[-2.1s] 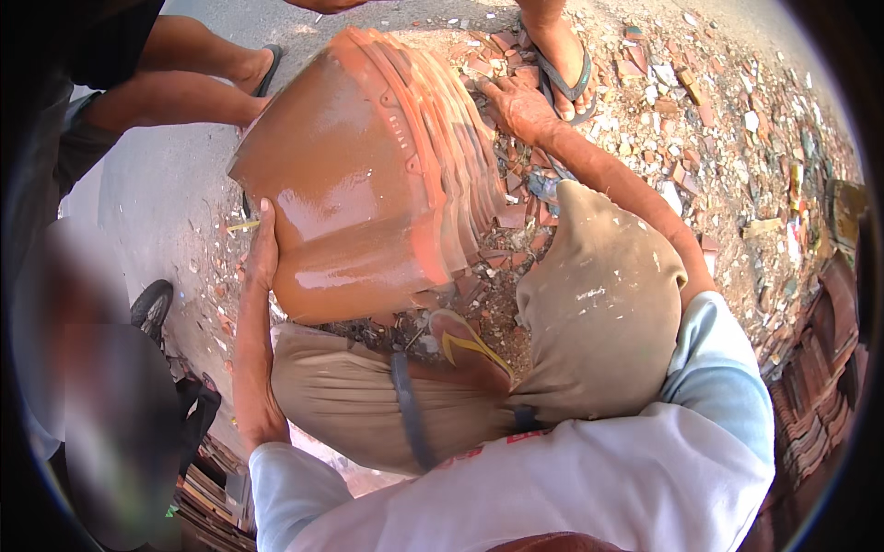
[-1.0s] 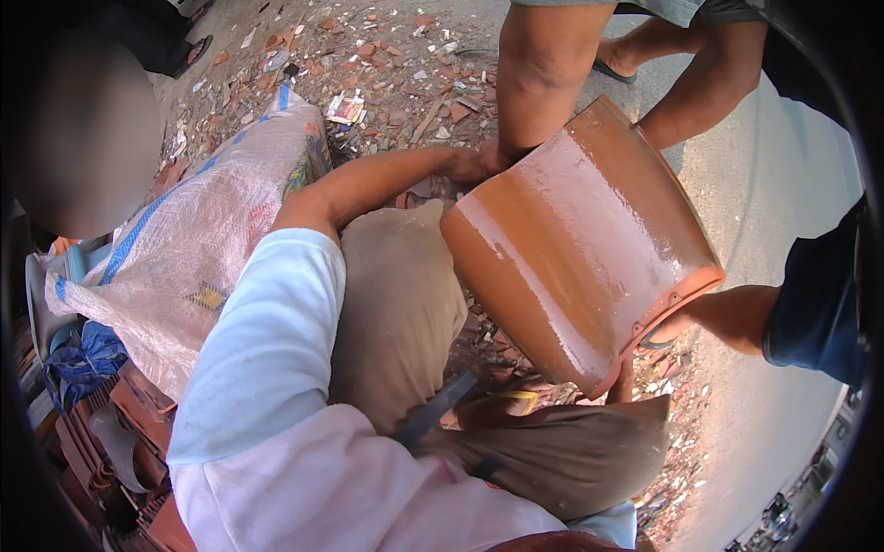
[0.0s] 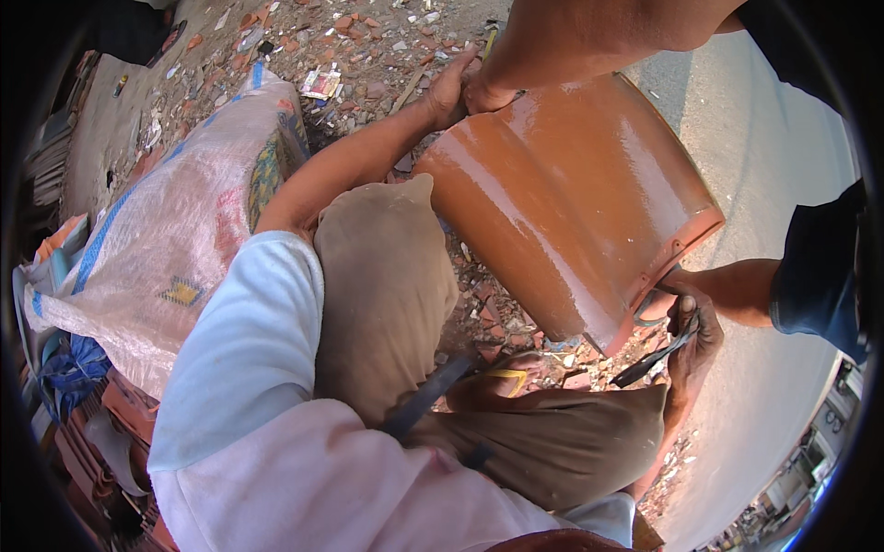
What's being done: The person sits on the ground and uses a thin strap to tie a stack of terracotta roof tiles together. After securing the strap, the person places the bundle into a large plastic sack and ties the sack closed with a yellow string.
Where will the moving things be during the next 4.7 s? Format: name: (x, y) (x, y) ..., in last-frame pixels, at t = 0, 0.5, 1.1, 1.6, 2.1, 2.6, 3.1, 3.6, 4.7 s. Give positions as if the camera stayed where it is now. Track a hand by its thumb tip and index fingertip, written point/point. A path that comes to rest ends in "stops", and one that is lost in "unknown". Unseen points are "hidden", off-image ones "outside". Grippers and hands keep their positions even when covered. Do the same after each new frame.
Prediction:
thin dark gray strap: (649, 362) (646, 163) (610, 158) (634, 177) (609, 193) (621, 197) (665, 324) (633, 121) (685, 274)
left hand: (475, 55)/(495, 63) (504, 47)/(521, 67) (605, 184)/(596, 170) (636, 178)/(609, 173) (638, 174)/(604, 173) (646, 179)/(589, 172) (586, 0)/(564, 30) unknown
right hand: (686, 298)/(676, 290) (633, 201)/(634, 207) (611, 185)/(614, 179) (661, 170)/(636, 169) (615, 246)/(614, 224) (648, 231)/(647, 213) (714, 312)/(692, 304) (644, 302)/(625, 295) (674, 290)/(651, 288)

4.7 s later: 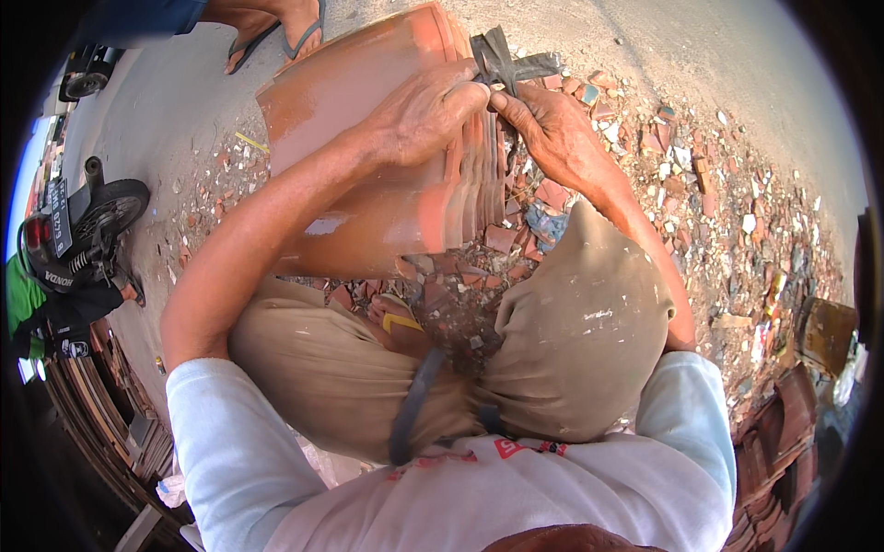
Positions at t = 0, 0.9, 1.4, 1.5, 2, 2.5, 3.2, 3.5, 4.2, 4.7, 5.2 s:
thin dark gray strap: (497, 72) (475, 108) (464, 127) (465, 133) (476, 121) (463, 123) (466, 126) (458, 142) (462, 141) (462, 123) (468, 85)
left hand: (481, 89)/(481, 103) (482, 88)/(475, 112) (446, 106)/(467, 99) (451, 105)/(469, 99) (434, 96)/(437, 85) (423, 106)/(404, 117) (453, 49)/(447, 97) (414, 91)/(400, 141) (405, 153)/(422, 129) (397, 142)/(393, 133) (427, 99)/(407, 101)
right hand: (498, 98)/(509, 118) (504, 115)/(499, 130) (482, 103)/(464, 97) (483, 108)/(465, 100) (485, 105)/(486, 89) (524, 138)/(535, 147) (492, 63)/(483, 96) (529, 93)/(522, 130) (538, 82)/(508, 86) (492, 158)/(507, 128) (530, 139)/(544, 138)

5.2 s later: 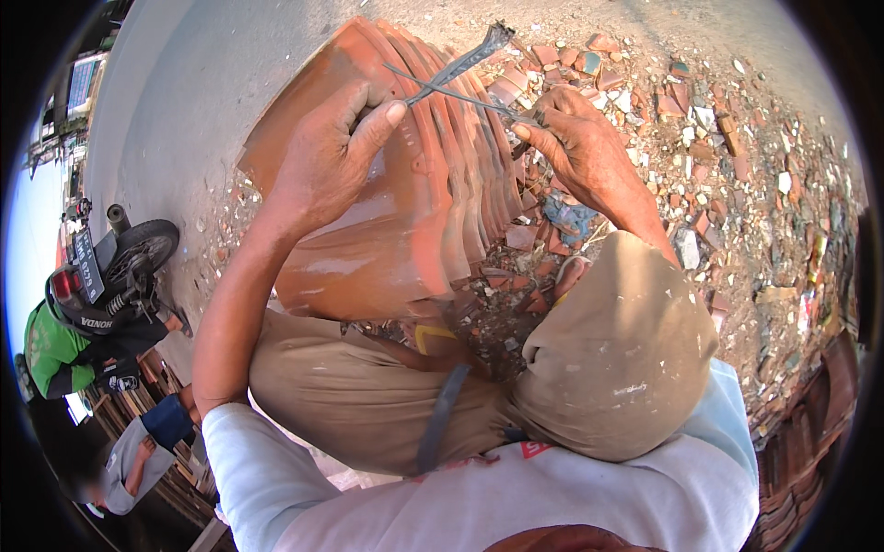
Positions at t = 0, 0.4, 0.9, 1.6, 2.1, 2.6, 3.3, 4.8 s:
stack of terracotta roof tiles: (384, 172) (384, 172) (384, 172) (384, 172) (384, 172) (384, 172) (384, 172) (380, 200)
thin dark gray strap: (442, 86) (480, 110) (474, 67) (310, 88) (523, 154) (521, 149) (537, 153) (269, 201)
left hand: (396, 115)/(380, 120) (462, 117)/(457, 102) (439, 86)/(434, 87) (283, 120)/(292, 120) (305, 40)/(308, 43) (293, 20)/(297, 30) (216, 185)/(223, 175) (270, 194)/(286, 179)
right hand: (528, 131)/(545, 126) (504, 116)/(493, 95) (559, 128)/(579, 107) (587, 90)/(588, 130) (544, 126)/(563, 145) (557, 149)/(571, 151) (568, 167)/(577, 172) (473, 69)/(470, 70)

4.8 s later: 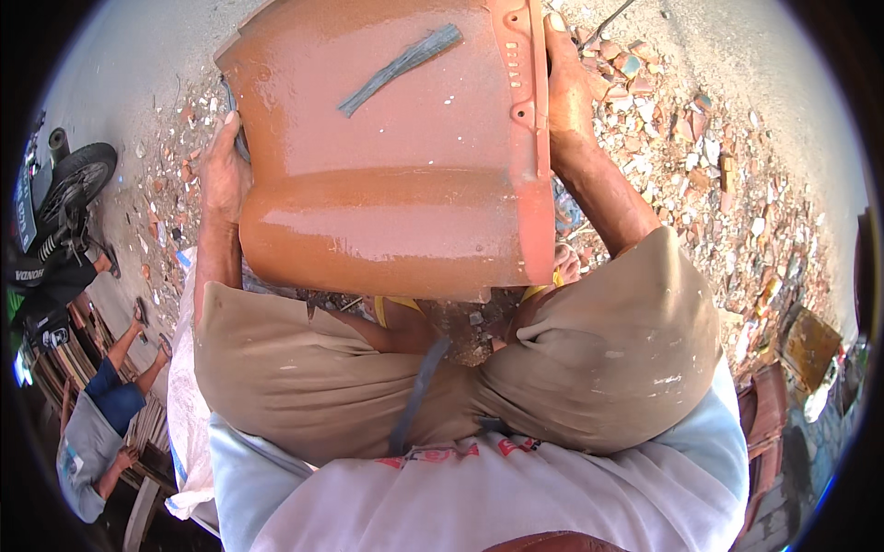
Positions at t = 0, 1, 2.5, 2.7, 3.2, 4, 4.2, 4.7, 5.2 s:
stack of terracotta roof tiles: (389, 145) (377, 129) stops
thin dark gray strap: (235, 124) (582, 98) (523, 81) (492, 57) (521, 70) (542, 116) (538, 101) (526, 116) (555, 73)
left hand: (233, 115)/(254, 99) (127, 179)/(138, 167) (514, 80)/(499, 83) (521, 62)/(509, 69) (547, 55)/(506, 73) (495, 83)/(501, 77) (492, 85)/(495, 78) (481, 95)/(486, 85) (553, 79)/(542, 56)
right hand: (549, 31)/(530, 29) (636, 86)/(630, 112) (522, 74)/(502, 35) (559, 74)/(534, 29) (561, 82)/(555, 85) (538, 59)/(505, 43) (538, 71)/(505, 55) (544, 88)/(547, 55) (531, 99)/(529, 78)

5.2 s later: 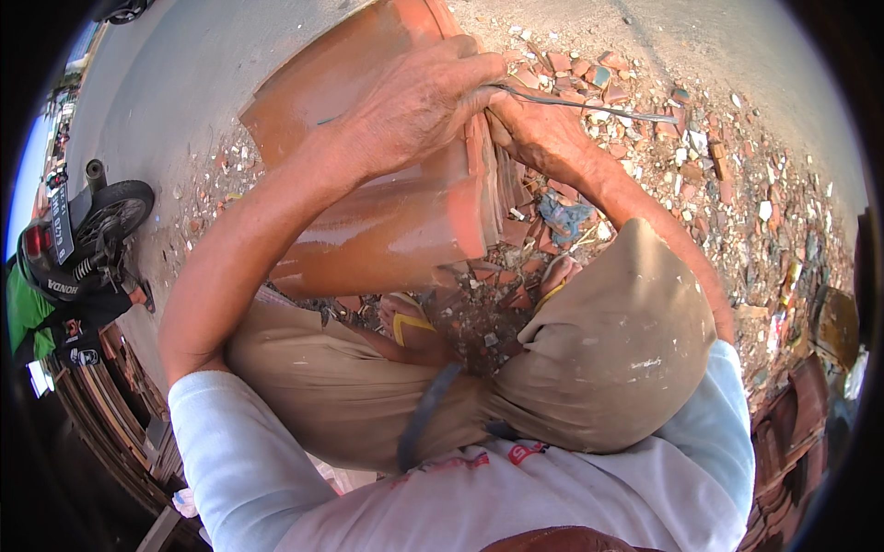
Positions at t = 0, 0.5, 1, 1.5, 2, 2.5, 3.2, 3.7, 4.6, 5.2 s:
thin dark gray strap: (504, 94) (491, 65) (501, 111) (498, 96) (504, 104) (488, 94) (497, 98) (498, 91) (488, 101) (485, 115)
left hand: (490, 96)/(478, 80) (500, 83)/(491, 74) (481, 117)/(493, 95) (475, 100)/(477, 117) (487, 112)/(474, 126) (471, 100)/(466, 128) (495, 101)/(465, 90) (503, 124)/(500, 101) (497, 118)/(488, 112) (497, 133)/(479, 124)
right hand: (499, 123)/(493, 105) (493, 120)/(484, 98) (512, 115)/(502, 111) (525, 82)/(514, 101) (510, 81)/(515, 113) (498, 88)/(505, 115) (526, 120)/(520, 115) (510, 110)/(508, 97) (515, 121)/(507, 138) (507, 137)/(504, 141)

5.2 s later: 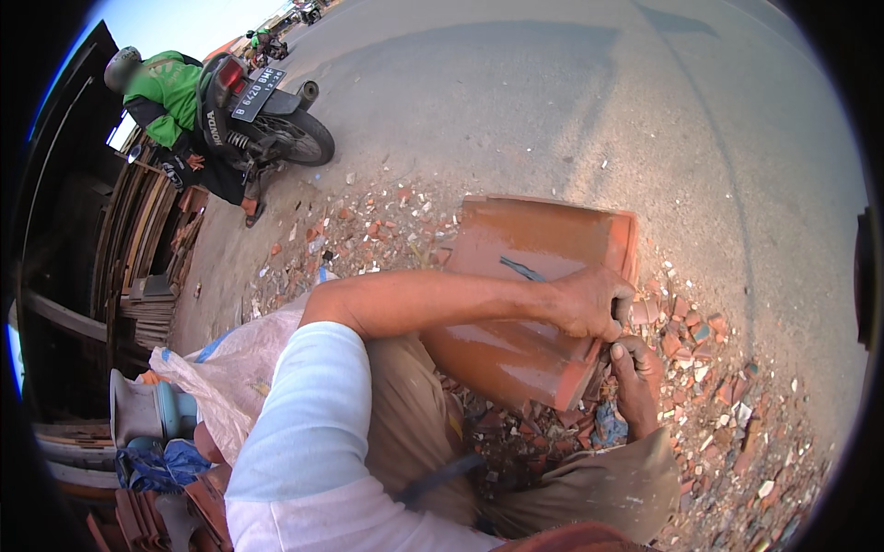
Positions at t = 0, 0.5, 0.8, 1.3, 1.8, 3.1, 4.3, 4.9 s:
thin dark gray strap: (616, 324) (483, 280) (490, 287) (596, 308) (579, 314) (585, 323) (546, 300) (546, 300)
left hand: (615, 341)/(609, 328) (615, 337)/(640, 331) (611, 336)/(633, 324) (591, 336)/(610, 330) (587, 326)/(599, 325) (584, 334)/(593, 323) (345, 343)/(339, 343) (284, 334)/(289, 333)
right hand: (619, 346)/(614, 347) (620, 336)/(624, 327) (614, 333)/(619, 329) (612, 322)/(607, 305) (607, 326)/(602, 311) (617, 322)/(622, 313) (536, 500)/(565, 484) outside

